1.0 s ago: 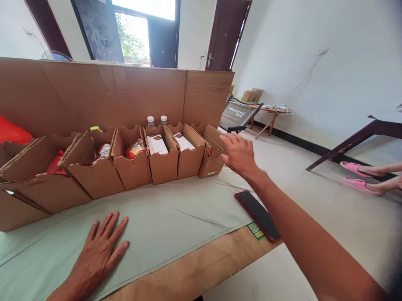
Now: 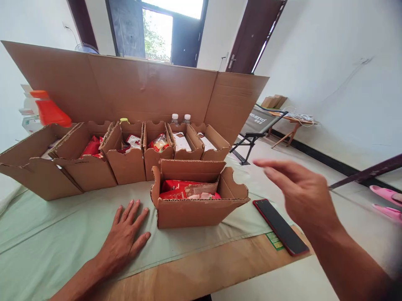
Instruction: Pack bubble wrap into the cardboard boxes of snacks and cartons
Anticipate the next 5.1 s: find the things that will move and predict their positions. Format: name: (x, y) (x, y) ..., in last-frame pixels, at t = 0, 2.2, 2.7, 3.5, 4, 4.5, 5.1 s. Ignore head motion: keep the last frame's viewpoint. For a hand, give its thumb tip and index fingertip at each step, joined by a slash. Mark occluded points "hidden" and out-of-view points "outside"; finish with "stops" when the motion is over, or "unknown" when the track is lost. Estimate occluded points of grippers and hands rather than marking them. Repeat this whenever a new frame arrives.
bubble wrap sheet: outside outside outside (108, 280) (103, 294) (103, 265) (99, 256)
left hand: (147, 232)/(148, 210) outside outside outside (103, 265)/(111, 245) (102, 268)/(115, 246) outside/(101, 282)

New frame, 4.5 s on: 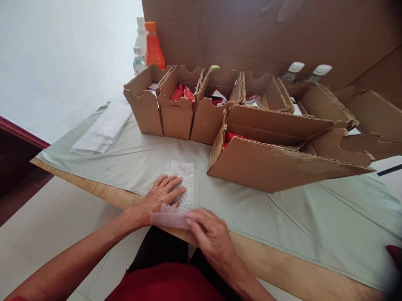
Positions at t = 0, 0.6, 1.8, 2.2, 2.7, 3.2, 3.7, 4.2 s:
bubble wrap sheet: (177, 199) (176, 191) (179, 190) (171, 196) (211, 223) outside (257, 145) (248, 146)
left hand: (174, 200)/(184, 191) (168, 217)/(177, 210) (168, 189)/(172, 184) (170, 215)/(173, 204) (207, 223)/(204, 219) (243, 163)/(262, 164) (234, 170)/(259, 168) (234, 165)/(258, 149)
right hand: (189, 218)/(182, 221) (189, 206)/(187, 193) (185, 204)/(181, 195) (188, 206)/(182, 202) (235, 238)/(220, 218) outside (270, 143)/(264, 147) (259, 137)/(255, 139)

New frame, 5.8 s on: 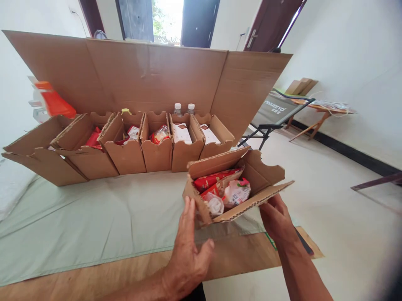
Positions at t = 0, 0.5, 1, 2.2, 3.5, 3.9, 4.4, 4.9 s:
cardboard box of red snack packets: (231, 189) (244, 183) (256, 178) (237, 144) stops
cardboard box with white carton: (214, 137) (214, 137) (214, 137) (213, 143) (197, 211) (142, 204) (144, 208) (134, 209)
left hand: (206, 239)/(191, 201) (207, 235)/(212, 206) (202, 238)/(213, 214) (203, 240)/(213, 227) (187, 279)/(155, 230) (122, 227)/(110, 218) (124, 229)/(117, 221) (124, 230)/(114, 227)

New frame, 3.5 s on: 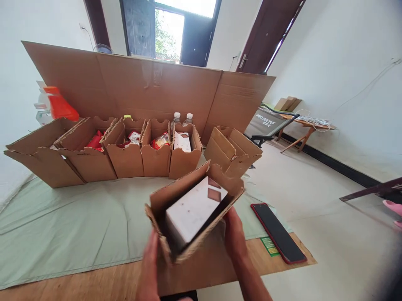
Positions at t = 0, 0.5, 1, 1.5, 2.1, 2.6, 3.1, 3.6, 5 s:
cardboard box with white carton: (193, 213) (138, 207) (141, 211) (130, 212) (137, 208) (156, 194) (155, 192) (152, 192) (159, 177)
left hand: (183, 284)/(151, 234) (117, 230)/(104, 222) (118, 233)/(111, 226) (119, 234)/(108, 232) (121, 230)/(110, 224) (120, 225)/(114, 216) (117, 226)/(117, 207) (117, 228)/(115, 207) outside/(16, 219)
right hand: (223, 205)/(213, 198) (208, 157)/(201, 156) (193, 151)/(186, 154) (230, 180)/(230, 176) (210, 195)/(207, 186) (178, 224)/(177, 217) (174, 207)/(173, 179) (157, 221)/(152, 187) unknown

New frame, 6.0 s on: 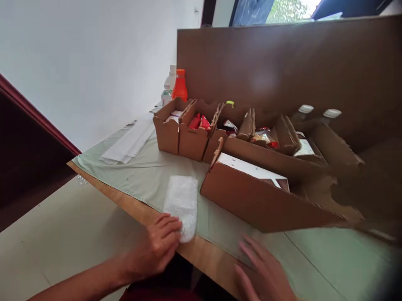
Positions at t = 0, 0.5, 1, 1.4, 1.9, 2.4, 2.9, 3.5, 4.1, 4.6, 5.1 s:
bubble wrap sheet: (181, 207) (205, 246) (204, 236) (204, 231) (205, 225) (203, 222) (209, 257) outside (305, 197) (309, 200) (309, 200)
left hand: (174, 236)/(183, 237) (187, 295)/(201, 270) (185, 246)/(189, 237) (186, 239)/(189, 222) (189, 229)/(193, 221) (186, 237)/(187, 224) (205, 268)/(207, 250) (230, 233)/(238, 209) (253, 186)/(261, 183) stops

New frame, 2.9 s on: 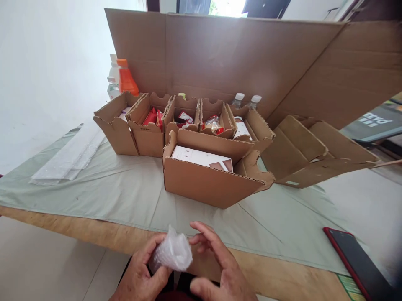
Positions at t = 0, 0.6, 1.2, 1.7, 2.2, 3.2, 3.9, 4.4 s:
cardboard box with white carton: (212, 170) (212, 170) (212, 170) (212, 170) (212, 170) (212, 170) (216, 187) (233, 200)
bubble wrap sheet: (172, 252) (295, 201) (241, 171) (244, 172) (244, 173) (240, 174) outside outside
left hand: (171, 263)/(174, 243) (181, 224)/(187, 198) (199, 172)/(206, 167) (199, 170)/(205, 168) (199, 171)/(204, 167) (199, 172)/(206, 167) (182, 201)/(173, 180) (196, 213)/(185, 184)
right hand: (188, 276)/(187, 230) (291, 198)/(286, 182) (247, 163)/(248, 168) (249, 172)/(251, 178) (249, 173)/(255, 177) (244, 170)/(239, 171) (241, 221)/(243, 200) (261, 236)/(264, 216)

